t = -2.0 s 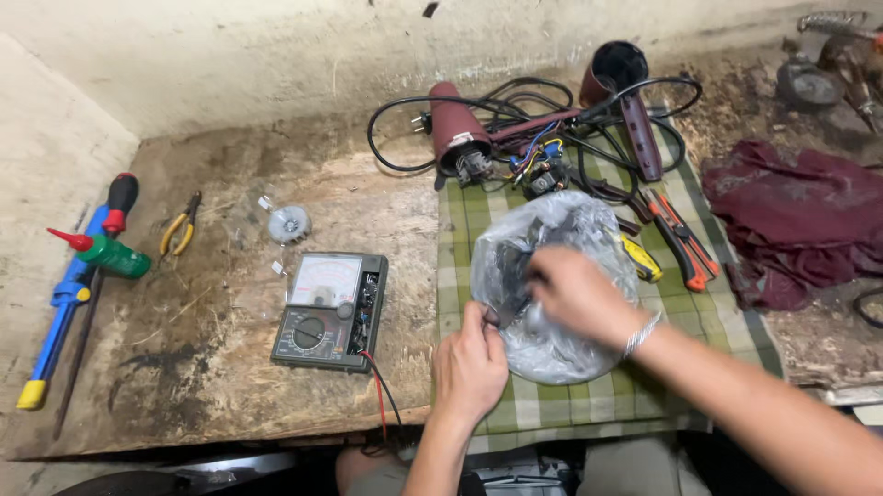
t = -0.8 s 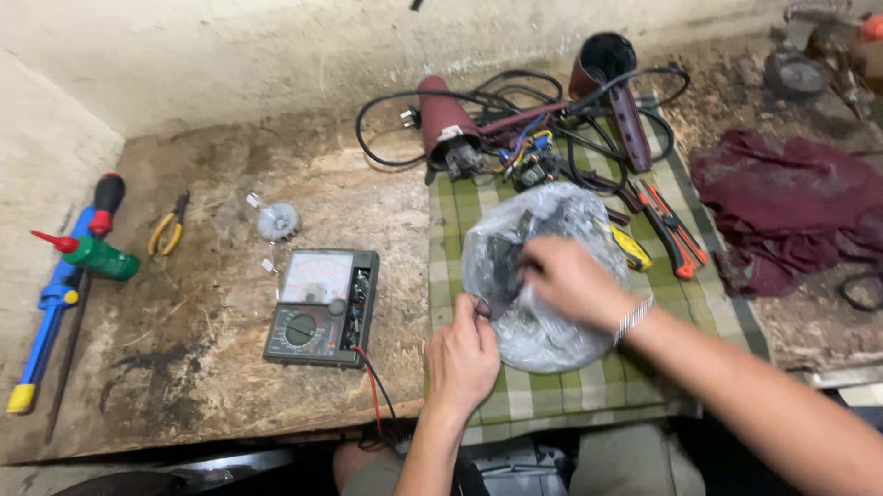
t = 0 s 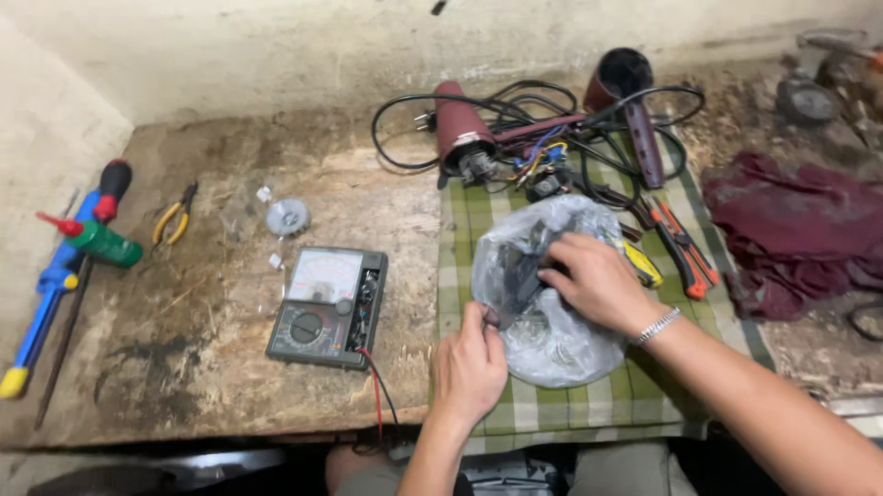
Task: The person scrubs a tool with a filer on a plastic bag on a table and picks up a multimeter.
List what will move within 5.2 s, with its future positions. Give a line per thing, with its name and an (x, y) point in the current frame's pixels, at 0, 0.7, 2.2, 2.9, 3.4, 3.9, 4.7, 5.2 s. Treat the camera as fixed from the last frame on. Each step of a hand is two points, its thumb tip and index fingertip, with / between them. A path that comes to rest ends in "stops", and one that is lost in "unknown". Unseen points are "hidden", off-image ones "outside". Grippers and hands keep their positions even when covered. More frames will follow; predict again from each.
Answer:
right hand: (543, 275)/(558, 269) (544, 274)/(544, 269) (538, 281)/(536, 272) (536, 286)/(538, 277) (536, 279)/(542, 271) (535, 279)/(536, 272) (531, 291)/(535, 284) (536, 274)/(537, 270)

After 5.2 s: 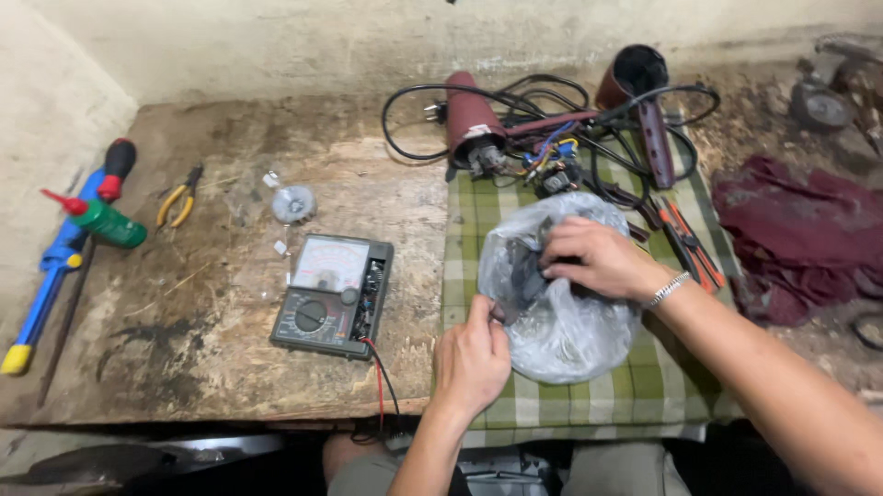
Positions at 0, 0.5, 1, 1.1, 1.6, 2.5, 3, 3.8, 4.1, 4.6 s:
flat dark metal file: (531, 282) (529, 285) (524, 285) (532, 279) (543, 277) (552, 270) (555, 269) (556, 272) (550, 273) (543, 274)
small dark metal part: hidden hidden hidden hidden (580, 300) (628, 310) (621, 311) (627, 267) (618, 244) (579, 249)
left hand: (492, 322)/(493, 315) (491, 322)/(497, 319) (489, 319)/(495, 320) (494, 322)/(495, 314) (492, 318)/(493, 316) (495, 320)/(490, 308) (484, 316)/(488, 310) (489, 317)/(491, 314) (489, 317)/(490, 315) (484, 306)/(490, 314)
right hand: (544, 273)/(545, 269) (538, 290)/(548, 283) (531, 295)/(543, 292) (553, 269)/(570, 267) (566, 305)/(568, 301) (624, 316)/(621, 305) (613, 317)/(611, 306) (633, 262)/(627, 254) (624, 248)/(621, 239) (585, 253)/(582, 240)

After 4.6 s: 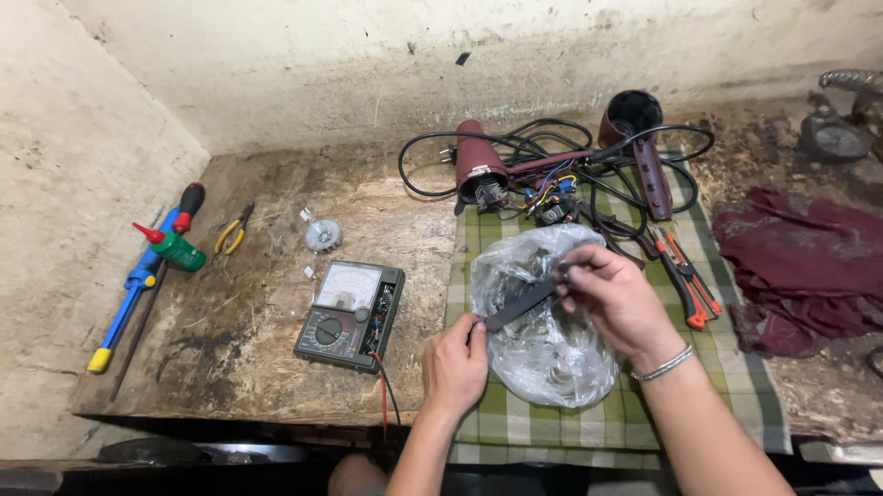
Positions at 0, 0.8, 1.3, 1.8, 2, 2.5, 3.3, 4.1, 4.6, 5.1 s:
flat dark metal file: (534, 296) (524, 302) (530, 298) (529, 299) (527, 303) (528, 301) (526, 303) (513, 311) stops
small dark metal part: (563, 273) (533, 296) (536, 292) (539, 293) (535, 300) (542, 293) (552, 286) hidden hidden hidden
right hand: (568, 277)/(565, 265) (536, 300)/(540, 296) (538, 299)/(543, 299) (537, 300)/(540, 294) (532, 310)/(538, 305) (537, 302)/(543, 299) (548, 294)/(555, 289) (534, 320)/(528, 314) (545, 313)/(529, 304) (544, 304)/(535, 304)

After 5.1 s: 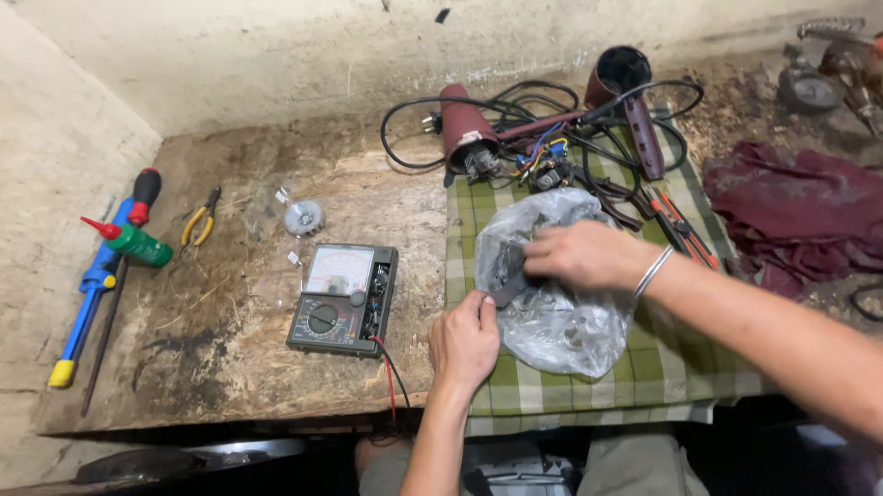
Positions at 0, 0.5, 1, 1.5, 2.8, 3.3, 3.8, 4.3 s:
right hand: (546, 272)/(535, 273) (543, 272)/(536, 270) (546, 268)/(527, 260) (551, 260)/(536, 253) (545, 255)/(546, 251) (543, 260)/(548, 254) (557, 248)/(560, 247) (558, 255)/(558, 253)

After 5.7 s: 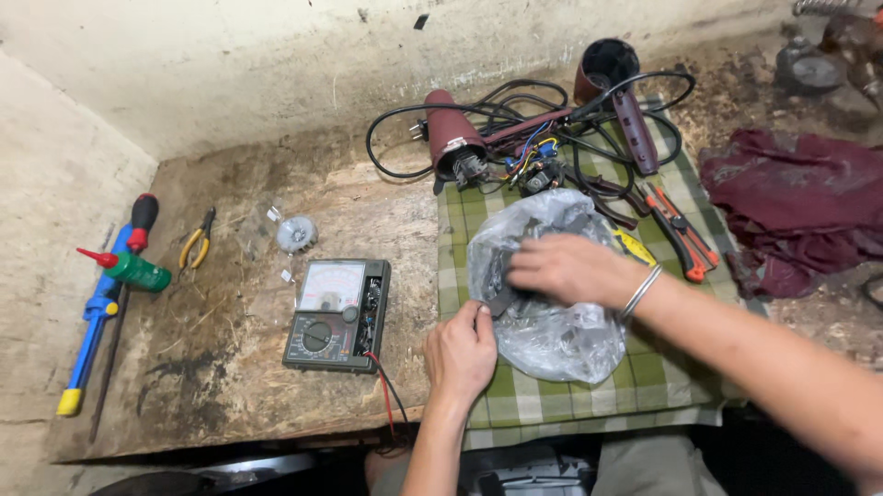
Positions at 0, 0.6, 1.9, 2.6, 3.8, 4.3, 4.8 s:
flat dark metal file: (508, 293) (504, 290) (518, 257) (502, 258) (503, 259) (500, 260) (513, 255)
clear plastic bag with contents: (546, 288) (546, 288) (544, 270) stops
left hand: (483, 312)/(487, 316) (484, 308)/(485, 312) (481, 273)/(484, 276) (486, 269)/(487, 274) (486, 271)/(485, 280) stops
right hand: (529, 284)/(519, 282) (528, 295)/(531, 286) (537, 242)/(541, 243) (515, 252)/(519, 251) (521, 256)/(520, 257) (521, 257)/(516, 258) (541, 248)/(535, 247)

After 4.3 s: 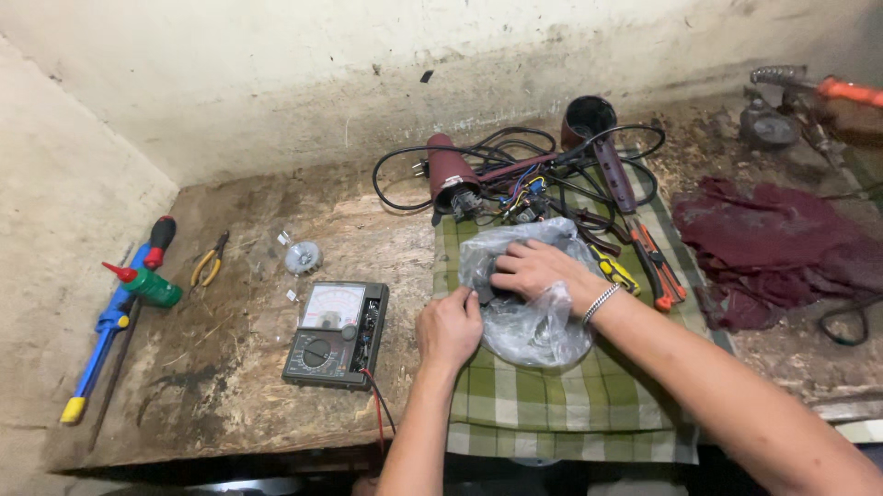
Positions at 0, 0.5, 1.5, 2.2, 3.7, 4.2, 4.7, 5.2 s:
right hand: (507, 284)/(503, 285) (526, 275)/(520, 275) (507, 285)/(506, 286) (507, 285)/(507, 284) (517, 285)/(509, 277) (509, 292)/(501, 283) (523, 279)/(509, 276) (522, 278)/(510, 274)

